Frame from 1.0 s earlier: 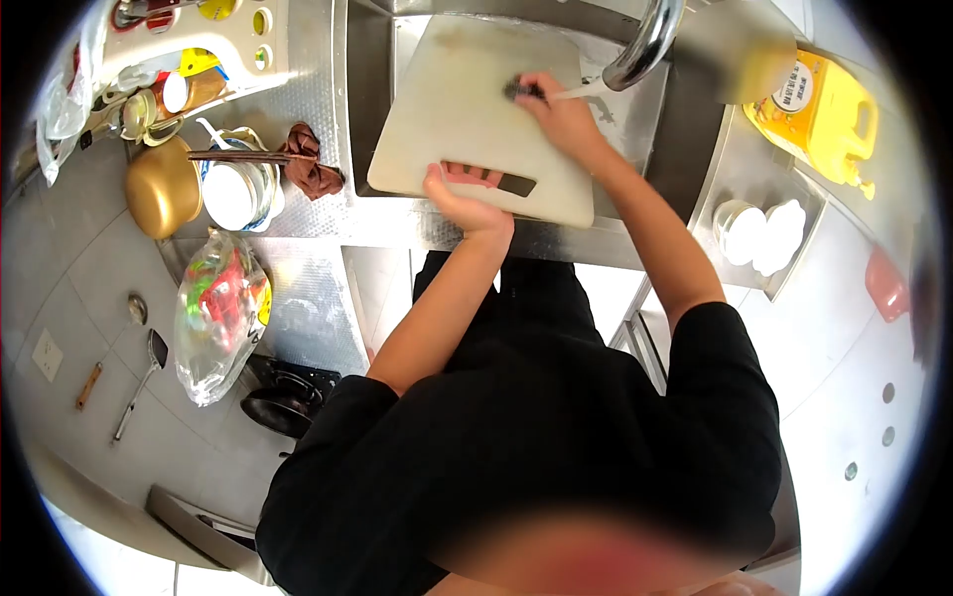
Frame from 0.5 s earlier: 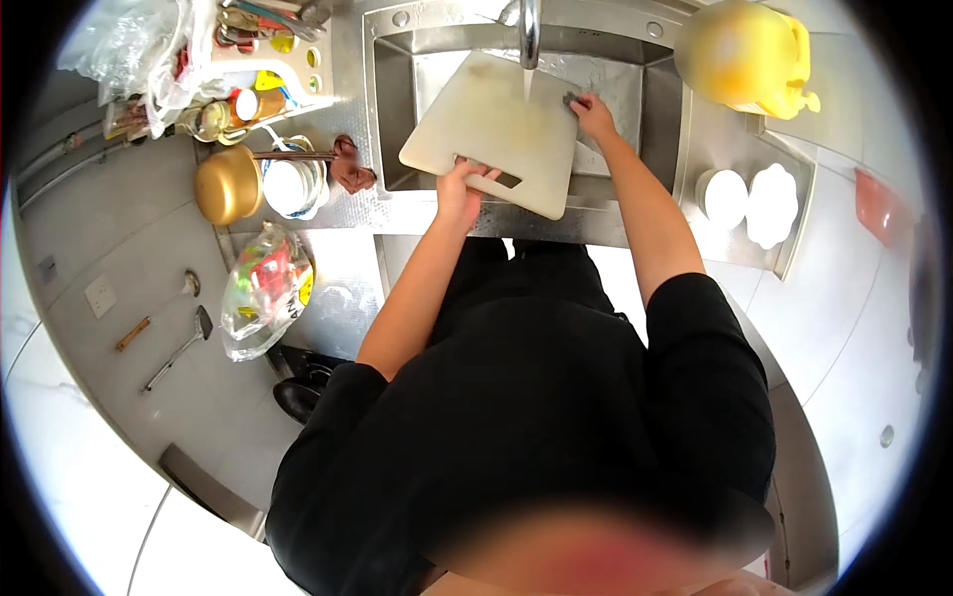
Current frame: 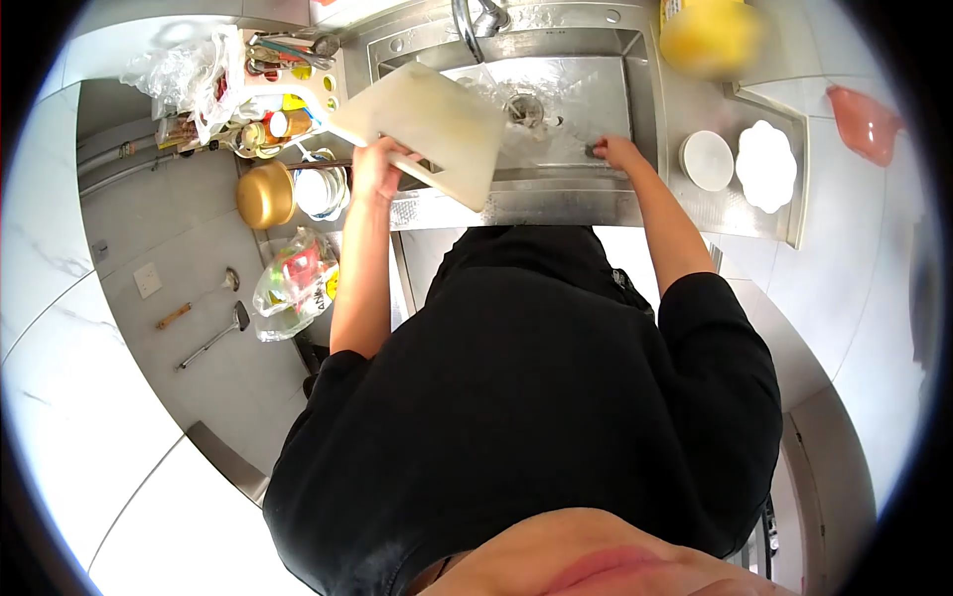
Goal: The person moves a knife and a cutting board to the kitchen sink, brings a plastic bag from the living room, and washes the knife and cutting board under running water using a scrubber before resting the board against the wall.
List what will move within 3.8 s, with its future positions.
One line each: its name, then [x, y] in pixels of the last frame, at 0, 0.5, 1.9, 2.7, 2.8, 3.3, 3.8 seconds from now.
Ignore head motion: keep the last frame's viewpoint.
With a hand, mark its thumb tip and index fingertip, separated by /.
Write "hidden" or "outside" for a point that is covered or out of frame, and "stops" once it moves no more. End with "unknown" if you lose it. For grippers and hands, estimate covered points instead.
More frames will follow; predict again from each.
white plastic cutting board: [426, 130] [403, 138] [398, 168] [470, 160] [490, 171] [833, 381] hidden
steel wool scrubber: [593, 149] [587, 166] [581, 7] stops
left hand: [398, 146]/[397, 128] [378, 162]/[375, 142] [332, 180]/[347, 167] [392, 130]/[380, 106] [403, 130]/[390, 99] [770, 354]/[837, 365] unknown
right hand: [593, 151]/[599, 146] [589, 161]/[592, 158] [473, 172]/[464, 151] [539, 217]/[545, 204] [558, 227]/[568, 212] [810, 425]/[817, 407] unknown

